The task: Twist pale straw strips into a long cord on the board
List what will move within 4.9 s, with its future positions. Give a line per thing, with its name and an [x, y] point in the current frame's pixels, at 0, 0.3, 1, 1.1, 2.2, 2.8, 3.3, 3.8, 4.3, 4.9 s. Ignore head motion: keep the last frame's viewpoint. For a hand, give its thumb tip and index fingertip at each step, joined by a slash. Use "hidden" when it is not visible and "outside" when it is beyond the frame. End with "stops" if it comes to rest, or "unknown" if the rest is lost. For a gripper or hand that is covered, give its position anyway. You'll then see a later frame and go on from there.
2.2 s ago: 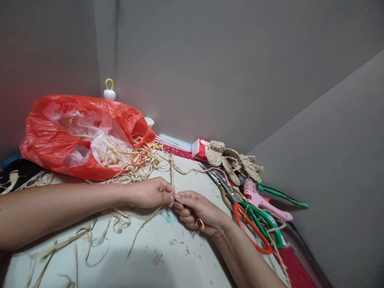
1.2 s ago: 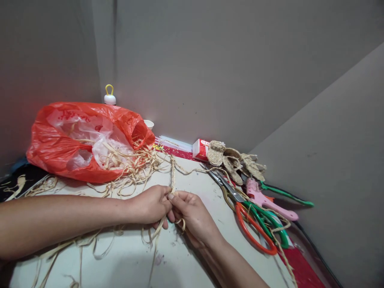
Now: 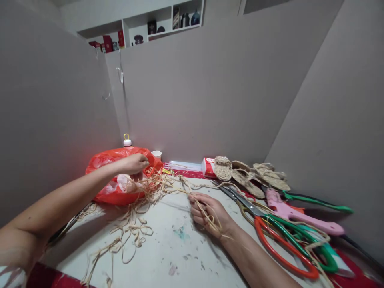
braided pale straw cord: [187, 190] [184, 193] [181, 197] [181, 197] [183, 197] [183, 196] [180, 195] [180, 197] [179, 196] [176, 199]
long flat pale straw strip: hidden hidden hidden hidden hidden [145, 220] [138, 204] [168, 240] [174, 237] [171, 239]
left hand: [150, 168]/[145, 170] [148, 174]/[145, 175] [138, 156]/[133, 161] [138, 161]/[132, 165] [139, 246]/[155, 237] [146, 214]/[154, 214] [136, 194]/[138, 196] [169, 213]/[167, 214] [176, 211]/[174, 213] [177, 212]/[174, 214]
right hand: [190, 197]/[194, 202] [186, 203]/[193, 209] [182, 207]/[188, 212] [182, 207]/[188, 212] [183, 205]/[191, 211] [183, 204]/[190, 210] [182, 206]/[185, 206] [179, 206]/[185, 213] [176, 205]/[183, 217] [173, 210]/[179, 222]

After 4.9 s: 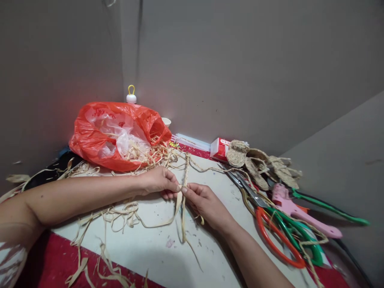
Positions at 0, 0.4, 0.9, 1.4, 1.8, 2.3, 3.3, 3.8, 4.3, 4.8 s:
braided pale straw cord: [185, 177] [185, 176] [184, 176] [185, 176] [194, 172] [193, 172] [189, 174] stops
long flat pale straw strip: [174, 215] [167, 211] [167, 62] [115, 87] hidden hidden hidden hidden hidden hidden
left hand: [185, 191]/[179, 190] [180, 191]/[179, 194] [107, 31]/[98, 29] [170, 65]/[159, 66] [182, 181]/[176, 182] [192, 186]/[187, 189] [193, 194]/[184, 195] [189, 192]/[186, 193] [189, 188]/[183, 196] [182, 191]/[176, 195]
right hand: [181, 188]/[184, 199] [181, 188]/[188, 200] [181, 190]/[183, 201] [181, 189]/[181, 201] [192, 183]/[189, 192] [193, 184]/[192, 193] [190, 187]/[194, 197] [191, 187]/[196, 195] [189, 185]/[196, 199] [186, 186]/[194, 200]

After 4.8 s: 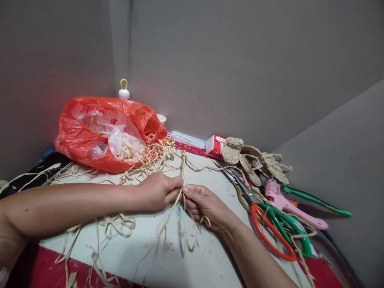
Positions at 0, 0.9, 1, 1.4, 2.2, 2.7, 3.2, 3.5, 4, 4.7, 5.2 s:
left hand: [178, 192]/[173, 196] [182, 190]/[175, 193] [182, 188]/[171, 191] [184, 187]/[176, 192] [188, 187]/[180, 190] [188, 188]/[179, 187] [185, 198]/[179, 189] [184, 194]/[180, 191] [185, 195]/[182, 191] [181, 194]/[176, 200] [180, 198]/[181, 196]
right hand: [183, 187]/[191, 200] [180, 195]/[186, 205] [180, 196]/[186, 206] [180, 195]/[187, 205] [186, 194]/[185, 202] [187, 194]/[185, 201] [188, 195]/[196, 202] [188, 194]/[195, 202] [188, 195]/[194, 202] [187, 194]/[197, 202] [184, 193]/[192, 202]

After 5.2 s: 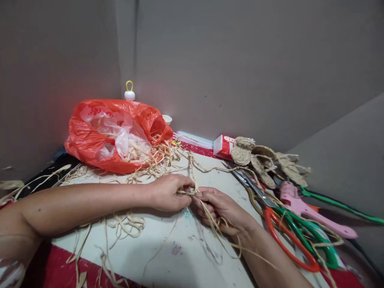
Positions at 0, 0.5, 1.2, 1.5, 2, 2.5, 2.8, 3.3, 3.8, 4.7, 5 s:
left hand: [187, 199]/[188, 197] [188, 195]/[187, 195] [189, 190]/[186, 196] [191, 192]/[186, 196] [195, 195]/[187, 198] [191, 193]/[184, 198] [190, 195]/[186, 198] [194, 193]/[187, 196] [195, 190]/[186, 193] [192, 190]/[186, 195] [184, 192]/[185, 184]
right hand: [192, 195]/[200, 204] [189, 195]/[198, 205] [192, 195]/[200, 203] [190, 197]/[200, 203] [184, 203]/[192, 209] [193, 196]/[197, 208] [186, 197]/[190, 212] [187, 212]/[184, 214] [199, 192]/[202, 206] [191, 190]/[202, 203] [192, 190]/[203, 203]

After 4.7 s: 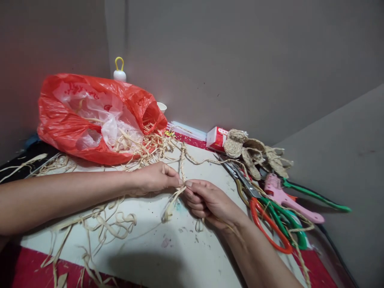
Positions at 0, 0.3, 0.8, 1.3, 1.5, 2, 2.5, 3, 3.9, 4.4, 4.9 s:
left hand: [185, 184]/[179, 189] [178, 187]/[179, 178] [190, 181]/[181, 186] [184, 180]/[181, 179] [183, 181]/[180, 182] [182, 187]/[178, 192] [176, 188]/[181, 189] [178, 187]/[184, 196] [179, 201]/[186, 195] [176, 184]/[180, 193] [174, 184]/[172, 194]
right hand: [185, 184]/[196, 197] [185, 184]/[196, 198] [185, 185]/[191, 197] [185, 184]/[191, 198] [183, 185]/[188, 198] [177, 187]/[180, 201] [175, 185]/[177, 199] [180, 180]/[188, 197] [178, 185]/[183, 198] [178, 185]/[181, 194] [177, 185]/[179, 196]

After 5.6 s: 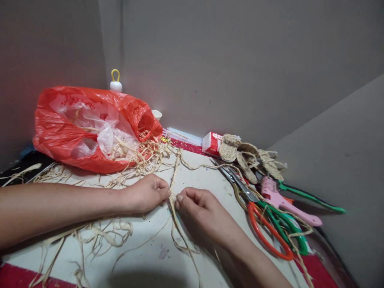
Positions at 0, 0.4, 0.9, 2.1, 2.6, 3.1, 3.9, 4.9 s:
braided pale straw cord: [174, 174] [176, 175] [176, 175] [178, 174] [177, 175] [177, 174] [180, 176] [195, 176]
left hand: [172, 196]/[167, 204] [178, 195]/[165, 201] [181, 193]/[172, 203] [173, 197]/[174, 208] [172, 206]/[175, 206] [165, 188]/[164, 191] [155, 171]/[141, 179] [165, 206]/[163, 209]
right hand: [177, 196]/[185, 211] [172, 209]/[171, 219] [183, 234]/[193, 260] [175, 193]/[181, 208] [171, 194]/[180, 211] [175, 194]/[174, 201] [182, 198]/[187, 203] [197, 189]/[198, 194]

